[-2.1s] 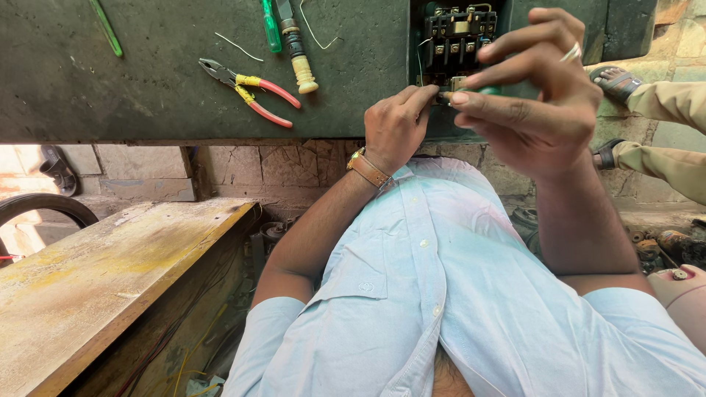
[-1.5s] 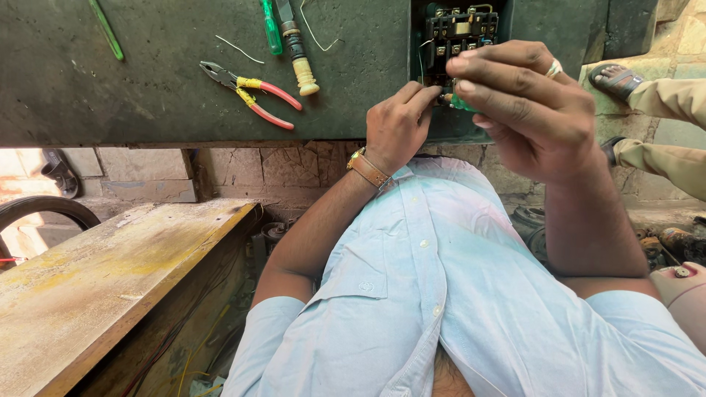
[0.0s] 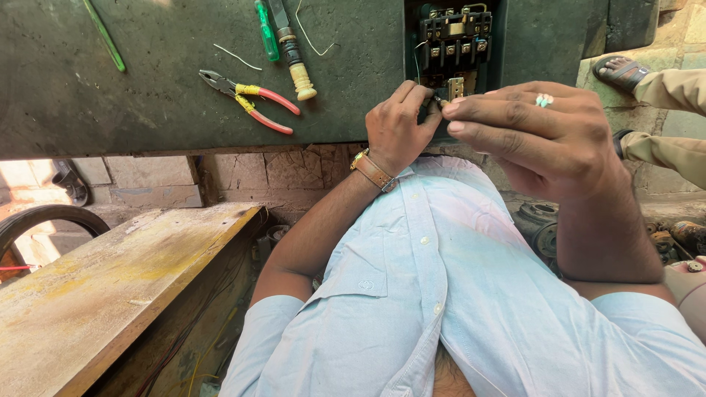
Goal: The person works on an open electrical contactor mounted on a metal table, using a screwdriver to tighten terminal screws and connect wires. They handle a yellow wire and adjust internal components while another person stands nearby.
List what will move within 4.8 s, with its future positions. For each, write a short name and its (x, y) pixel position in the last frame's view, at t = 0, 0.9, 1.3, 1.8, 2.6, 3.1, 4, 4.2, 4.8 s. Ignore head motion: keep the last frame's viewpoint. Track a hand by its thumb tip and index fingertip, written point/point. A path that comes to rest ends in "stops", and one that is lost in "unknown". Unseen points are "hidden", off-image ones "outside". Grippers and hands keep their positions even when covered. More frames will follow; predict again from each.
green-handled flat screwdriver: (443, 104) (432, 102) (412, 97) (385, 89) (387, 89) (402, 92) (667, 172) (669, 170) (563, 174)
black relay block with white label: hidden hidden hidden hidden hidden hidden hidden outside (352, 94)
left hand: (436, 107)/(429, 99) (407, 141)/(420, 120) (393, 152)/(400, 135) (388, 147)/(393, 134) (394, 150)/(396, 139) (397, 151)/(396, 145) unknown
right hand: (469, 129)/(457, 124) (425, 126)/(397, 109) (398, 121)/(385, 106) (392, 86)/(374, 74) (410, 98)/(396, 89) (416, 95)/(402, 100) outside (659, 131)/(669, 105) (362, 135)/(375, 79)

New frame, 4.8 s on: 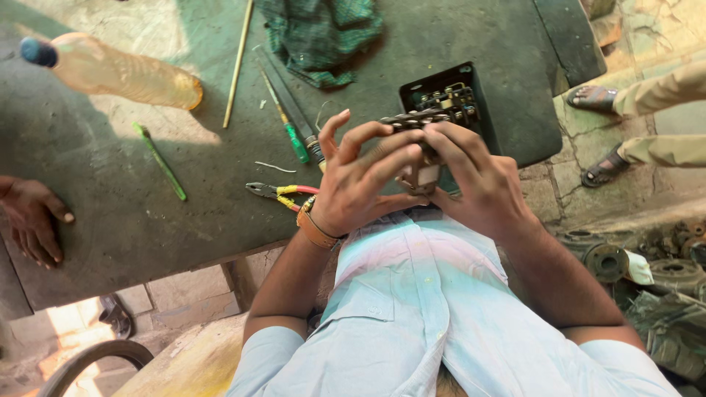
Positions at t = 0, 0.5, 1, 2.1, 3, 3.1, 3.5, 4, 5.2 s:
green-handled flat screwdriver: (599, 164) (539, 183) (557, 179) (579, 158) (537, 141) (536, 141) (539, 144) hidden (530, 132)
black relay block with white label: (419, 149) (497, 170) (513, 165) (468, 151) (470, 158) (471, 157) (473, 158) (471, 160) (471, 153)
left hand: (428, 203)/(414, 146) (419, 221)/(378, 127) (416, 195)/(399, 135) (447, 183)/(443, 138) (469, 185)/(479, 140) (469, 186)/(479, 139) (468, 185)/(478, 141) (472, 182)/(476, 138) (472, 182)/(466, 133)
right hand: (423, 181)/(433, 135) (494, 194)/(498, 207) (496, 175)/(509, 180) (533, 149)/(547, 131) (559, 142)/(550, 133) (559, 144)/(546, 136) (556, 144)/(534, 145) (524, 146)/(507, 130) (516, 141)/(523, 114)

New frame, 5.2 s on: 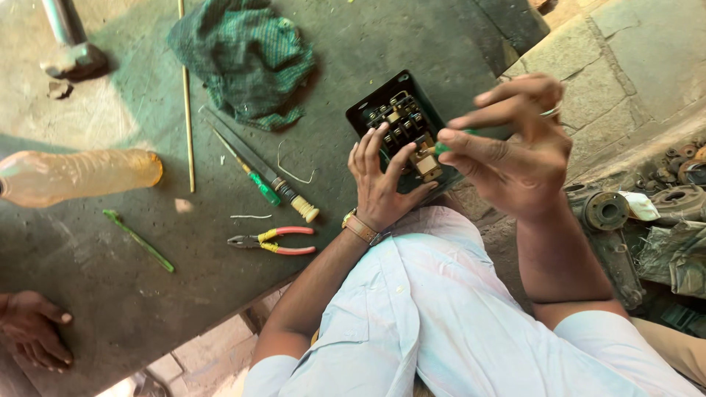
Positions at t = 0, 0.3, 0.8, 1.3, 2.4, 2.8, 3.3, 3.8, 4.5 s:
green-handled flat screwdriver: (450, 146) (448, 148) (437, 150) (425, 141) (424, 153) (441, 155) hidden hidden hidden
left hand: (435, 186)/(413, 143) (434, 187)/(414, 145) (434, 186)/(415, 144) (430, 186)/(410, 145) (430, 188)/(404, 145) (433, 200)/(403, 143) (493, 173)/(479, 129) (484, 138)/(486, 123) (486, 198)/(477, 142)
right hand: (440, 158)/(438, 130) (452, 161)/(452, 135) (442, 169)/(440, 147) (431, 157)/(424, 133) (435, 157)/(430, 145) (493, 165)/(486, 172) (436, 159)/(436, 161) (445, 154)/(444, 160) (442, 174)/(434, 174)

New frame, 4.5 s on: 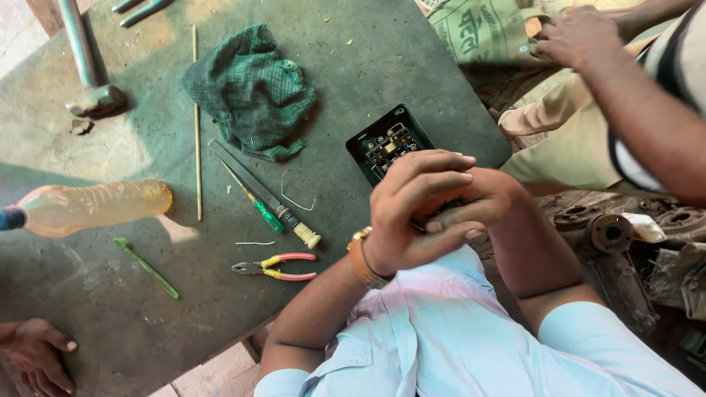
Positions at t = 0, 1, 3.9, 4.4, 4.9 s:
left hand: (480, 227)/(468, 175) (458, 210)/(465, 182) outside unknown
right hand: (439, 203)/(432, 203) (428, 182)/(423, 179) outside outside outside

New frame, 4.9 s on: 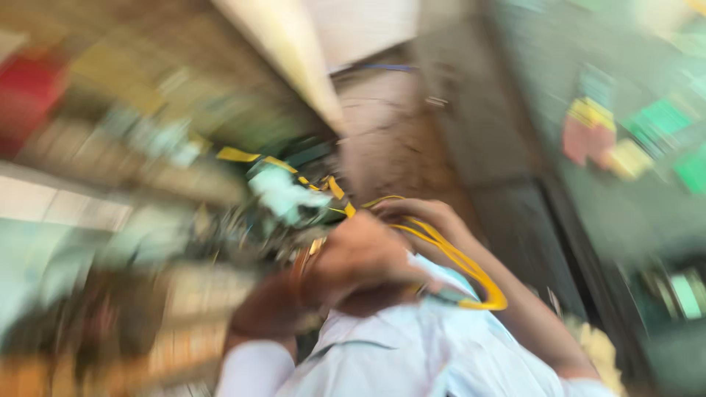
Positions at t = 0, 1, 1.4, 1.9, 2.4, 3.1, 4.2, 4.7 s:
yellow wire: (452, 256) (459, 148) (437, 206) (448, 150) (403, 152) (433, 161) (403, 143) (373, 137)
left hand: (399, 290)/(412, 280) (484, 128)/(507, 149) (447, 155)/(449, 172) (422, 176)/(426, 175) (367, 144)/(368, 120) (452, 109)/(452, 130) outside outside
right hand: (398, 236)/(386, 211) (441, 227)/(444, 219) (483, 193)/(477, 173) (467, 94)/(454, 100) (383, 171)/(381, 188) (444, 167)/(450, 144) (396, 78)/(388, 80) (358, 80)/(351, 78)

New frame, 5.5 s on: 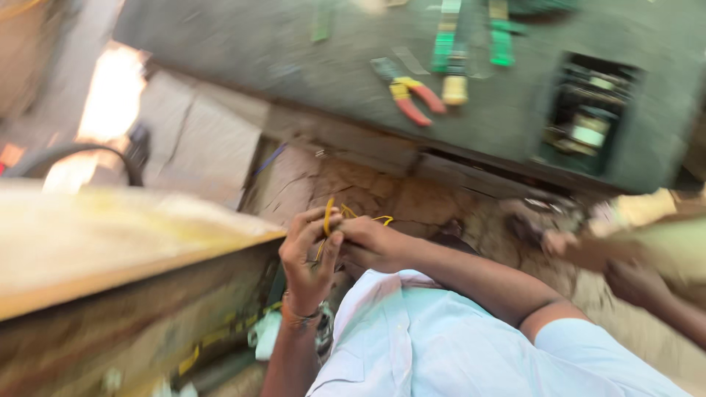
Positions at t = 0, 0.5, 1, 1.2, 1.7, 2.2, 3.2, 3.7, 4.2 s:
green-handled flat screwdriver: (500, 31) (500, 31) (500, 31) (494, 2) (471, 48) (402, 33) (576, 140) (610, 153) (594, 148)
open contactor box: (590, 114) (590, 114) (590, 114) (590, 114) (590, 114) (590, 114) (590, 114) (575, 101) (570, 104)
yellow wire: (336, 218) (449, 176) (428, 113) (360, 77) (400, 88) (376, 112) (385, 87) (488, 50) (507, 58)
red and yellow pliers: (405, 89) (405, 89) (405, 89) (405, 89) (405, 89) (366, 75) (332, 34) stops
metal file with cream handle: (459, 55) (459, 55) (459, 55) (459, 55) (459, 55) (409, 49) (389, 3) stops
thin green-handled screwdriver: (445, 39) (445, 39) (445, 39) (445, 39) (445, 39) (407, 27) outside stops
left hand: (333, 227)/(332, 214) (432, 146)/(438, 147) (415, 107)/(414, 115) (354, 74)/(351, 86) (399, 91)/(401, 87) (365, 110)/(371, 107) (383, 82)/(373, 89) (486, 47)/(482, 57) (516, 58)/(506, 63)
right hand: (337, 246)/(327, 242) (472, 151)/(460, 140) (449, 95)/(439, 86) (478, 21)/(492, 1) (457, 53)/(471, 45) (388, 52)/(422, 37) (556, 123)/(553, 127) (598, 142)/(617, 130) (596, 146)/(609, 131)

